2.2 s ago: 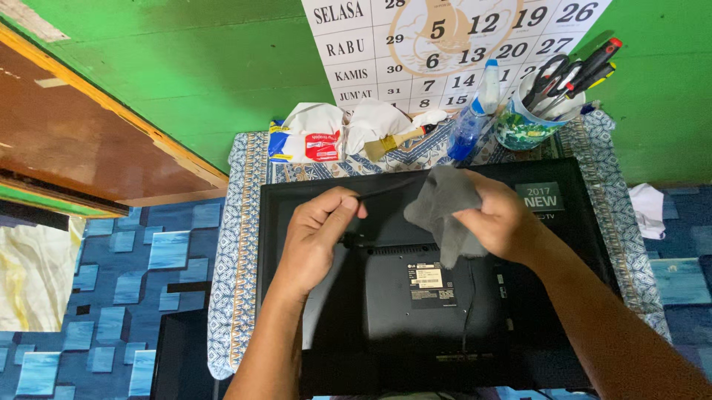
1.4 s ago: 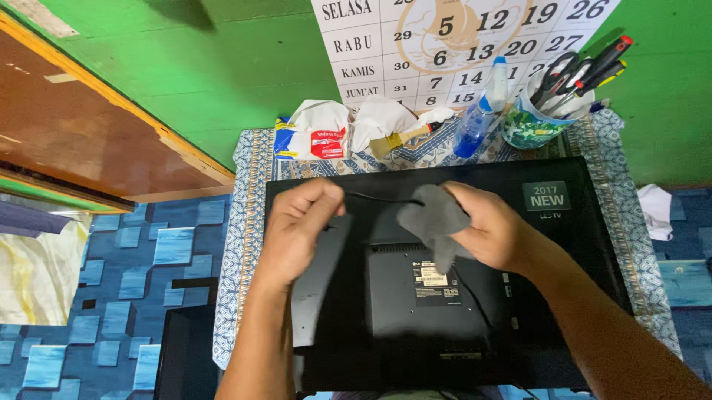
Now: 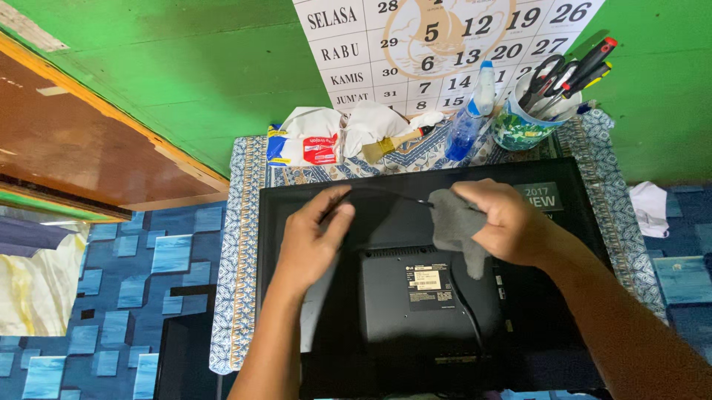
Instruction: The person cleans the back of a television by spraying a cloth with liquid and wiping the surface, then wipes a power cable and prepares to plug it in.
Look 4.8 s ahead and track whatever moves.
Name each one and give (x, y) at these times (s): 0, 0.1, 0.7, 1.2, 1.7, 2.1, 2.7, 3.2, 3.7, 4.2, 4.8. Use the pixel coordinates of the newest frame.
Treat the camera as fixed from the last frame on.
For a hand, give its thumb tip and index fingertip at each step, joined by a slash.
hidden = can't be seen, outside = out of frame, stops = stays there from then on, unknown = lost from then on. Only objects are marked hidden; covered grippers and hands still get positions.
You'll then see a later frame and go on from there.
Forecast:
gray cleaning cloth: (457, 226) (448, 229) (452, 227) (465, 226) (459, 230) (472, 231) (484, 192) (481, 174) (406, 225) (461, 223) (450, 221)
black power cable: (389, 193) (396, 202) (406, 200) (388, 193) (405, 202) (389, 193) (380, 186) (380, 207) (373, 215) (378, 214) (396, 215)
left hand: (350, 207)/(349, 190) (373, 213)/(364, 183) (369, 197)/(368, 207) (327, 185)/(333, 195) (372, 204)/(369, 181) (327, 178)/(334, 186) (330, 190)/(333, 205) (331, 206)/(340, 220) (355, 213)/(356, 224) (314, 215)/(321, 215) (367, 222)/(363, 207)
right hand: (455, 220)/(455, 218) (455, 225)/(449, 219) (452, 228)/(446, 226) (468, 224)/(453, 219) (459, 225)/(438, 211) (471, 226)/(467, 216) (513, 217)/(494, 189) (510, 193)/(495, 165) (430, 217)/(416, 215) (463, 226)/(448, 210) (448, 228)/(443, 215)

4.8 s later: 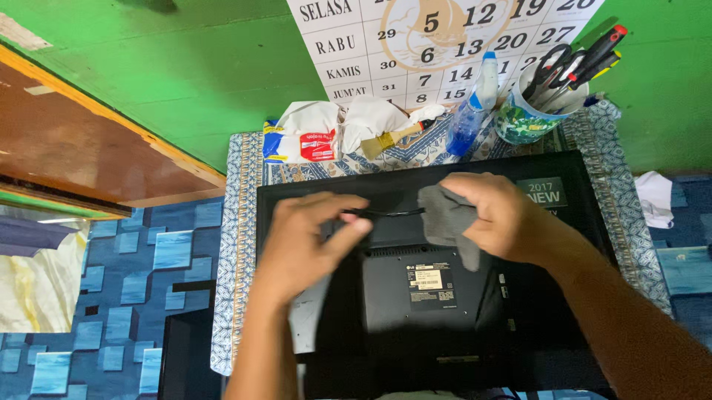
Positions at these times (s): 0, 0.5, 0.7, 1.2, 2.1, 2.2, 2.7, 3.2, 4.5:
gray cleaning cloth: (447, 219) (439, 230) (437, 232) (468, 231) (440, 248) (457, 260) (488, 257) (473, 255) (486, 259)
black power cable: (392, 213) (400, 213) (388, 210) (387, 201) (405, 229) (412, 234) (407, 227) (432, 238) (406, 227)
left hand: (361, 221)/(358, 207) (386, 216)/(379, 216) (362, 214)/(357, 214) (327, 207)/(338, 213) (386, 232)/(382, 232) (386, 234)/(383, 235) (351, 225)/(355, 228) (419, 247)/(416, 231) (352, 221)/(354, 223)
right hand: (445, 225)/(440, 213) (447, 228)/(429, 223) (437, 231)/(423, 225) (466, 232)/(452, 219) (455, 250)/(444, 235) (466, 258)/(449, 242) (479, 257)/(467, 246) (480, 256)/(472, 239) (485, 253)/(469, 246)

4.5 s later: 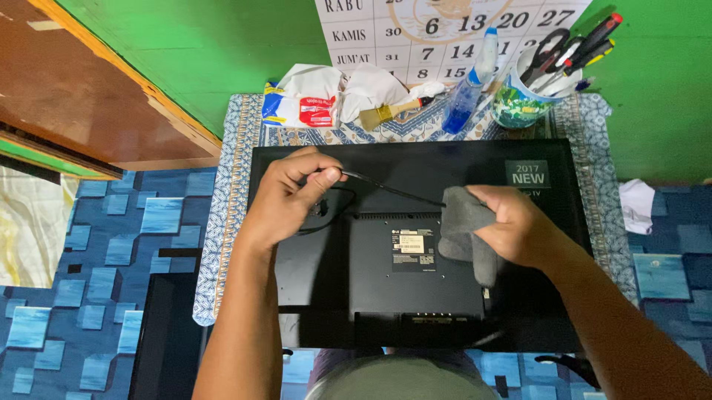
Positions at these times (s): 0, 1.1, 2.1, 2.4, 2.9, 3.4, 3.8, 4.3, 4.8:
gray cleaning cloth: (466, 228) (433, 225) (461, 230) (443, 231) (446, 245) (441, 248) (432, 240) (431, 265) (414, 262)
black power cable: (392, 189) (405, 203) (376, 172) (396, 196) (397, 205) (391, 206) (373, 183) (355, 177) (342, 205)
left hand: (338, 174)/(341, 178) (395, 197)/(384, 198) (315, 174)/(313, 175) (372, 194)/(369, 186) (376, 195)/(367, 195) (373, 192)/(364, 193) (415, 219)/(405, 229) (390, 195)/(402, 201) (389, 208)/(394, 220)
right hand: (466, 222)/(451, 214) (436, 222)/(431, 219) (461, 227)/(445, 221) (442, 229)/(429, 227) (439, 236)/(431, 233) (437, 246)/(425, 242) (426, 232)/(419, 228) (424, 251)/(417, 243) (411, 254)/(403, 248)

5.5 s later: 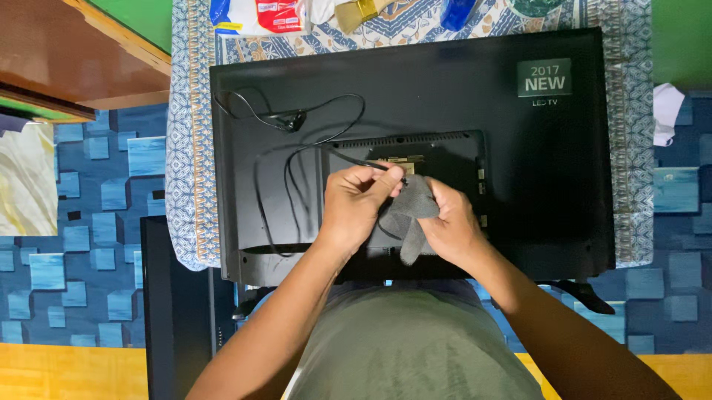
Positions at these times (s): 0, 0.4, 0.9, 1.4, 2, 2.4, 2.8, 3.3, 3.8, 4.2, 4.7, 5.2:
gray cleaning cloth: (412, 212) (404, 221) (401, 233) (401, 231) (390, 229) (396, 215) (394, 220) (395, 212) (392, 222) (401, 216) (489, 137) (455, 150)
black power cable: (317, 147) (303, 156) (303, 158) (304, 161) (298, 164) (300, 166) (294, 166) (289, 172) (289, 179) (296, 181) (300, 181) (337, 157)
left hand: (398, 173)/(402, 181) (395, 178)/(399, 186) (392, 183)/(394, 196) (386, 181)/(388, 193) (383, 181)/(383, 195) (387, 184)/(383, 196) (383, 182)/(381, 197) (390, 184)/(391, 195) (387, 182)/(389, 195) (389, 182)/(392, 199) (405, 189)/(407, 187) (314, 195)/(288, 145)
right hand: (409, 200)/(401, 191) (404, 208)/(397, 198) (403, 228)/(406, 223) (407, 239)/(412, 217) (400, 227)/(407, 207) (397, 219)/(405, 201) (396, 223)/(403, 205) (397, 217)/(405, 199) (401, 220)/(405, 200) (412, 211)/(411, 188) (506, 137)/(514, 114) (463, 177)/(453, 138)

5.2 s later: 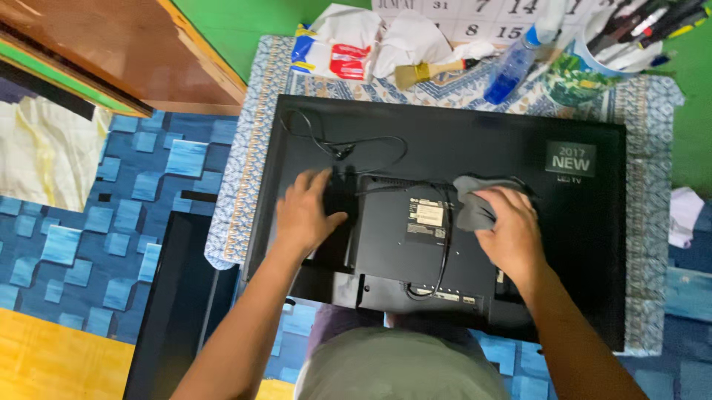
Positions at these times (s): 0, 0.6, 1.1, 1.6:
gray cleaning cloth: (481, 200) (518, 198) (542, 209) (542, 209)
black power cable: (373, 189) (366, 181) (397, 150) (410, 156)
left hand: (345, 218)/(332, 171) (332, 188)/(329, 167) (385, 180)/(380, 147) (393, 192)/(386, 157)
right hand: (483, 227)/(479, 190) (523, 215)/(532, 181) (393, 164)/(399, 139) (420, 143)/(422, 132)

